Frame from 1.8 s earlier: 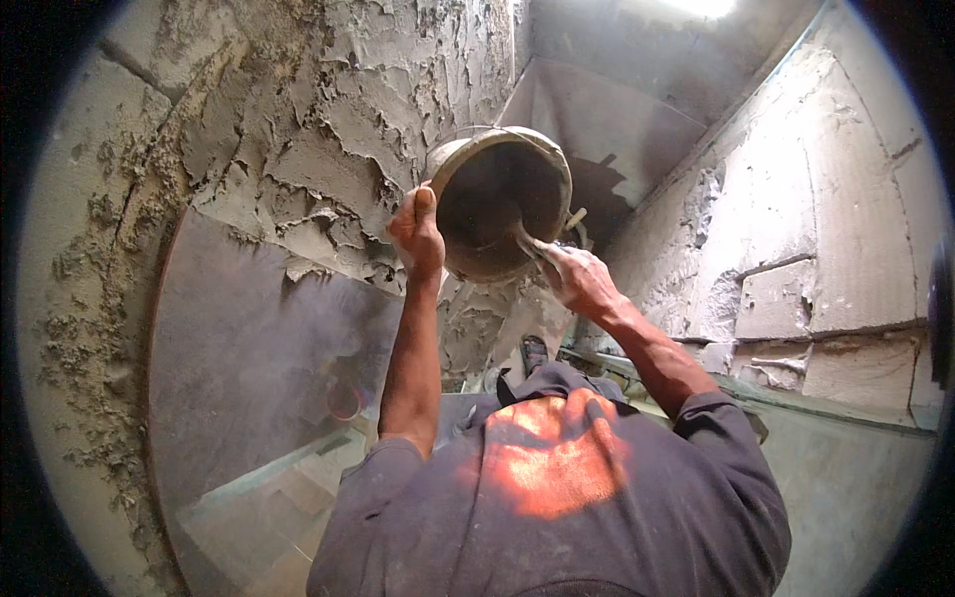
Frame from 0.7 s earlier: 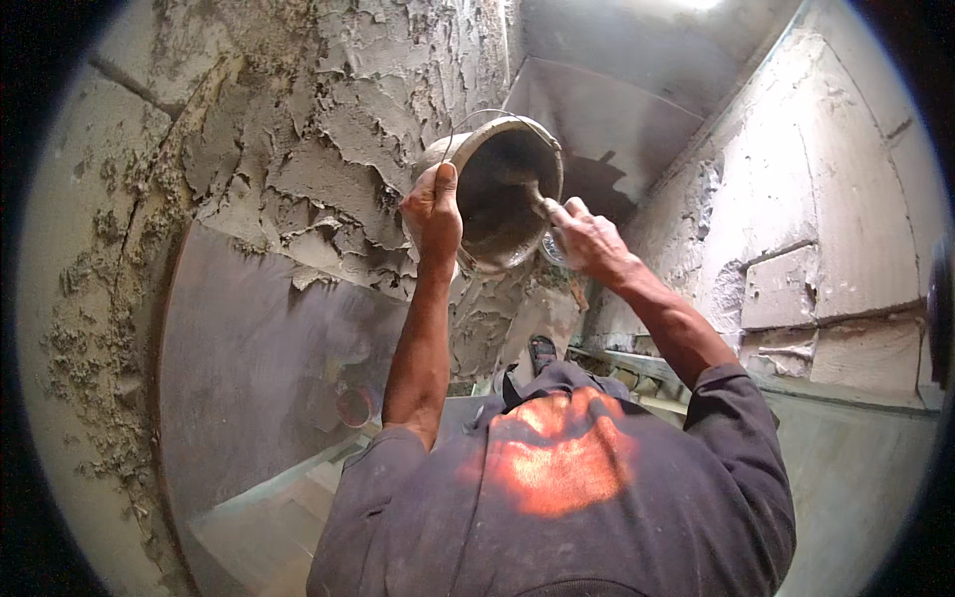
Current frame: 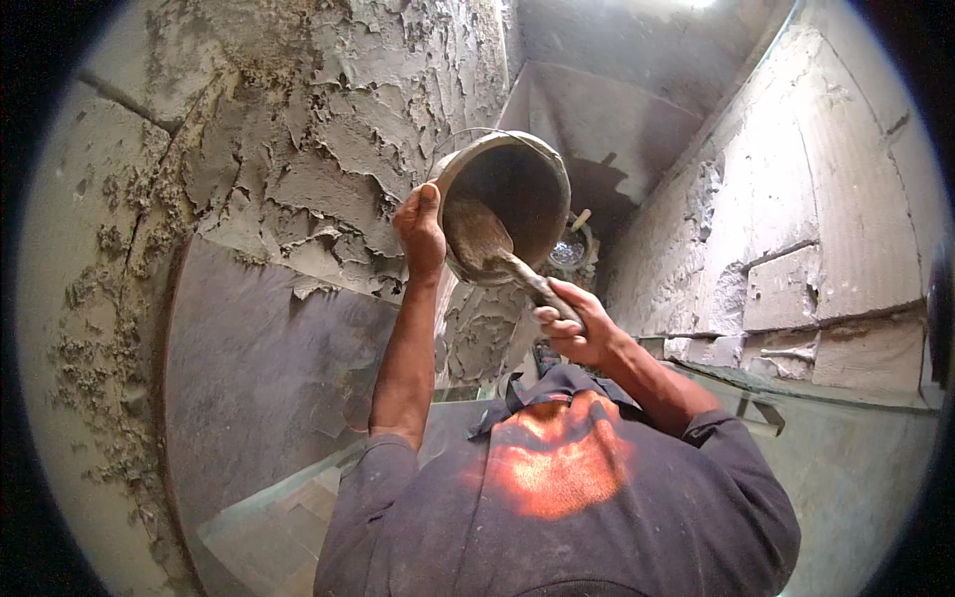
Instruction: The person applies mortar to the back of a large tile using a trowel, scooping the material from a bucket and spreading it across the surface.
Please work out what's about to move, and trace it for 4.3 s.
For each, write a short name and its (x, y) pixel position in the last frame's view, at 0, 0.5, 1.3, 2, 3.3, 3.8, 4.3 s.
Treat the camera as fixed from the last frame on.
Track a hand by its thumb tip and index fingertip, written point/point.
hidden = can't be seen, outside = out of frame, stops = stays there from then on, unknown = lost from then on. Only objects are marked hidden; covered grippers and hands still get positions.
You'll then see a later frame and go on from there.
mortar-coated bucket with wire handle: (498, 204) (519, 198) (529, 202) (524, 230) (457, 431) (464, 485) (455, 477)
mortar trowel: (504, 260) (572, 256) (572, 279) (612, 255) (513, 343) (461, 343) (500, 350)
left hand: (428, 184)/(442, 195) (430, 183)/(447, 179) (443, 183)/(455, 183) (478, 180)/(492, 177) (454, 447)/(449, 444) (442, 505)/(436, 504) (435, 502)/(429, 501)
right hand: (556, 283)/(533, 296) (592, 322)/(597, 286) (614, 319)/(595, 322) (646, 290)/(644, 260) (544, 349)/(540, 335) (467, 342)/(468, 342) (502, 336)/(506, 334)

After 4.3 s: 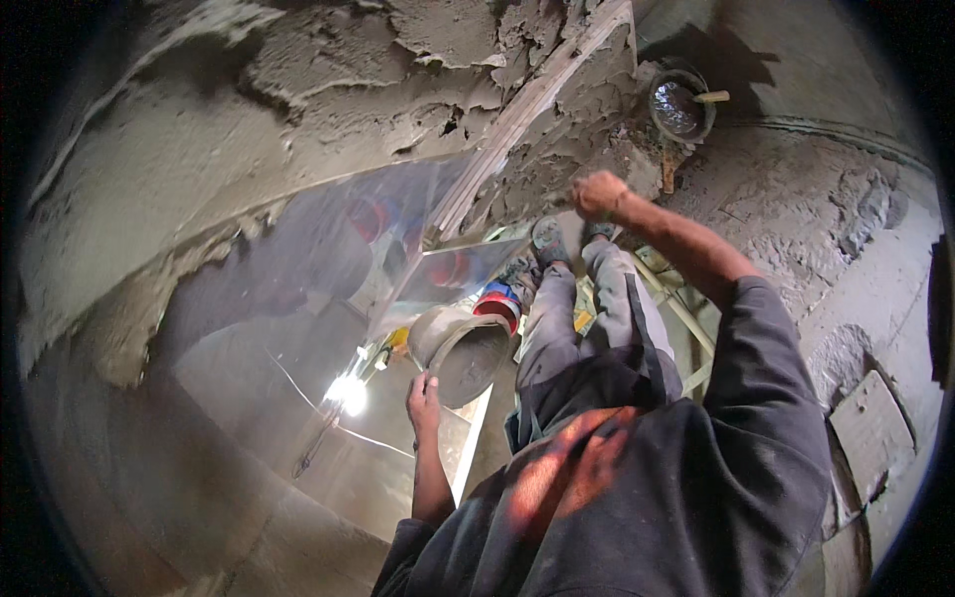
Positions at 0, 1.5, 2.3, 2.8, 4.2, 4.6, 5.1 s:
mortar-coated bucket with wire handle: (463, 354) (464, 354) (469, 354) (475, 344) (460, 332) (454, 355) (460, 343)
mortar trowel: (570, 216) (546, 180) (536, 205) (575, 141) (515, 202) (490, 228) (511, 206)
left hand: (432, 382)/(426, 375) (432, 382)/(427, 379) (438, 382)/(432, 378) (440, 372)/(435, 371) (429, 357)/(424, 354) (422, 371)/(420, 374) (423, 366)/(420, 366)
right hand: (580, 201)/(585, 199) (558, 167)/(558, 160) (554, 203)/(554, 202) (587, 136)/(588, 132) (520, 218)/(512, 229) (494, 241)/(485, 254) (522, 221)/(522, 227)

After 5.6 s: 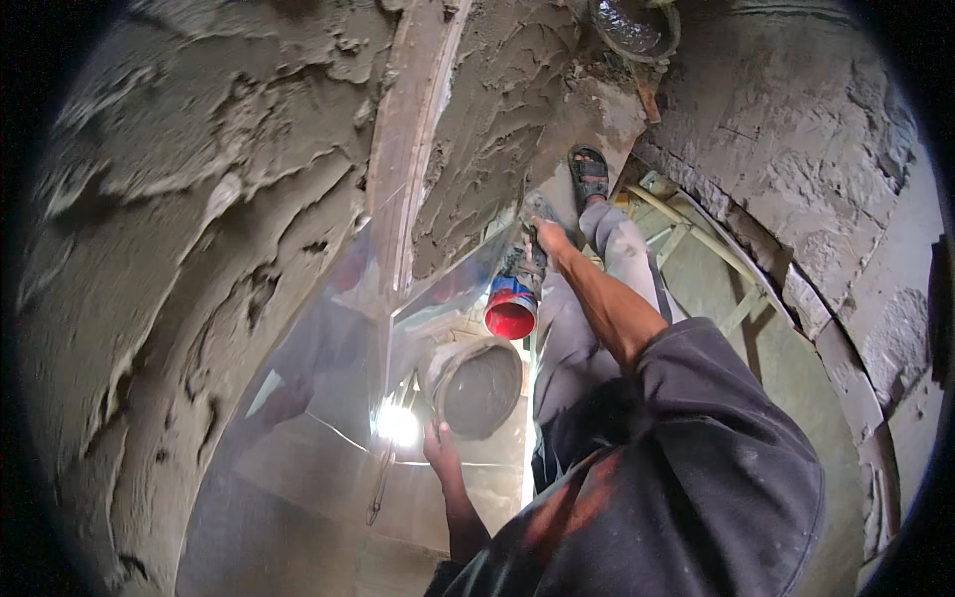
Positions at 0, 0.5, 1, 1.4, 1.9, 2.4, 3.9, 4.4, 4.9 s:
mortar trowel: (528, 221) (526, 216) (447, 292) (527, 230) (497, 250) (522, 227) (519, 255) (460, 294) (508, 213)
right hand: (530, 216)/(526, 229) (529, 209)/(527, 224) (453, 298)/(450, 305) (534, 231)/(533, 242) (496, 248)/(490, 260) (518, 221)/(513, 229) (523, 250)/(521, 267) (466, 304)/(464, 313) (509, 224)/(503, 238)

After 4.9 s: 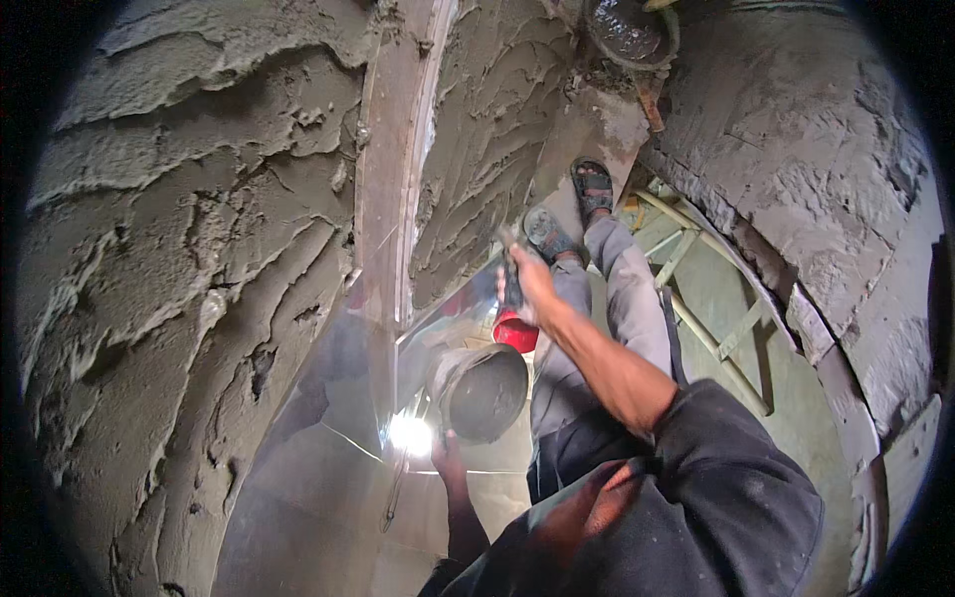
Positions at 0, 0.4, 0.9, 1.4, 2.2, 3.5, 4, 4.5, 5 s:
mortar-coated bucket with wire handle: (480, 393) (480, 383) (486, 371) (485, 368) (507, 331) (780, 110) (817, 369) (813, 419) (811, 458)
mortar trowel: (507, 242) (512, 194) (493, 216) (474, 208) (626, 277) (822, 304) (858, 308) (699, 345) (792, 229)
left hand: (451, 433)/(444, 427) (453, 424)/(448, 420) (458, 409)/(452, 404) (463, 408)/(459, 402) (461, 349)/(468, 345) (409, 36)/(507, 12) unknown
right hand: (508, 253)/(502, 267) (520, 215)/(516, 231) (502, 244)/(503, 252) (484, 231)/(482, 235) (657, 318)/(653, 309) (777, 361)/(817, 335) (850, 354)/(873, 324) (696, 416)/(704, 367) (804, 313)/(824, 259)

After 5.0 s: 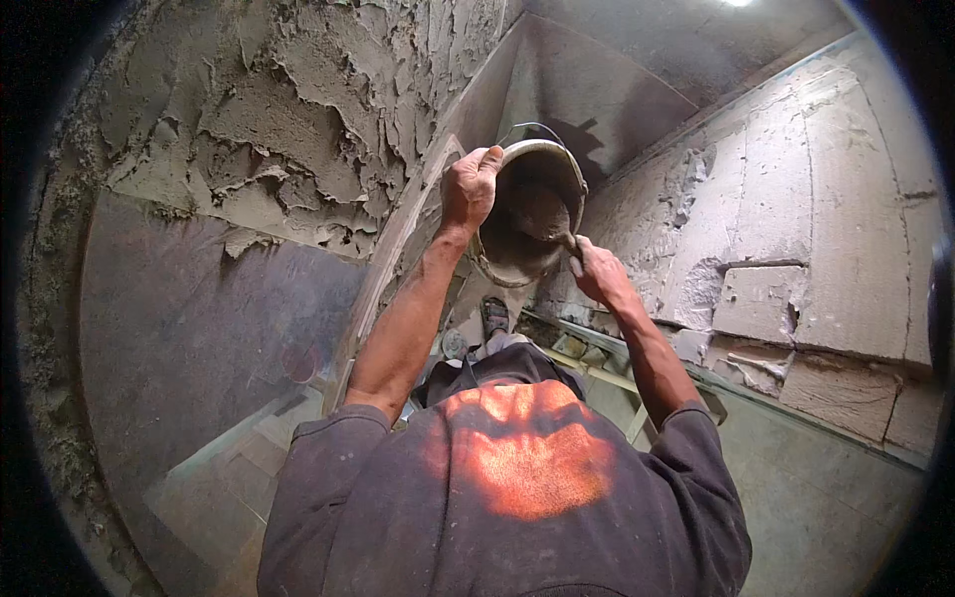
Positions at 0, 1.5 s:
left hand: (498, 146)/(500, 156) (482, 190)/(491, 190)
right hand: (577, 261)/(582, 239) (550, 284)/(549, 271)

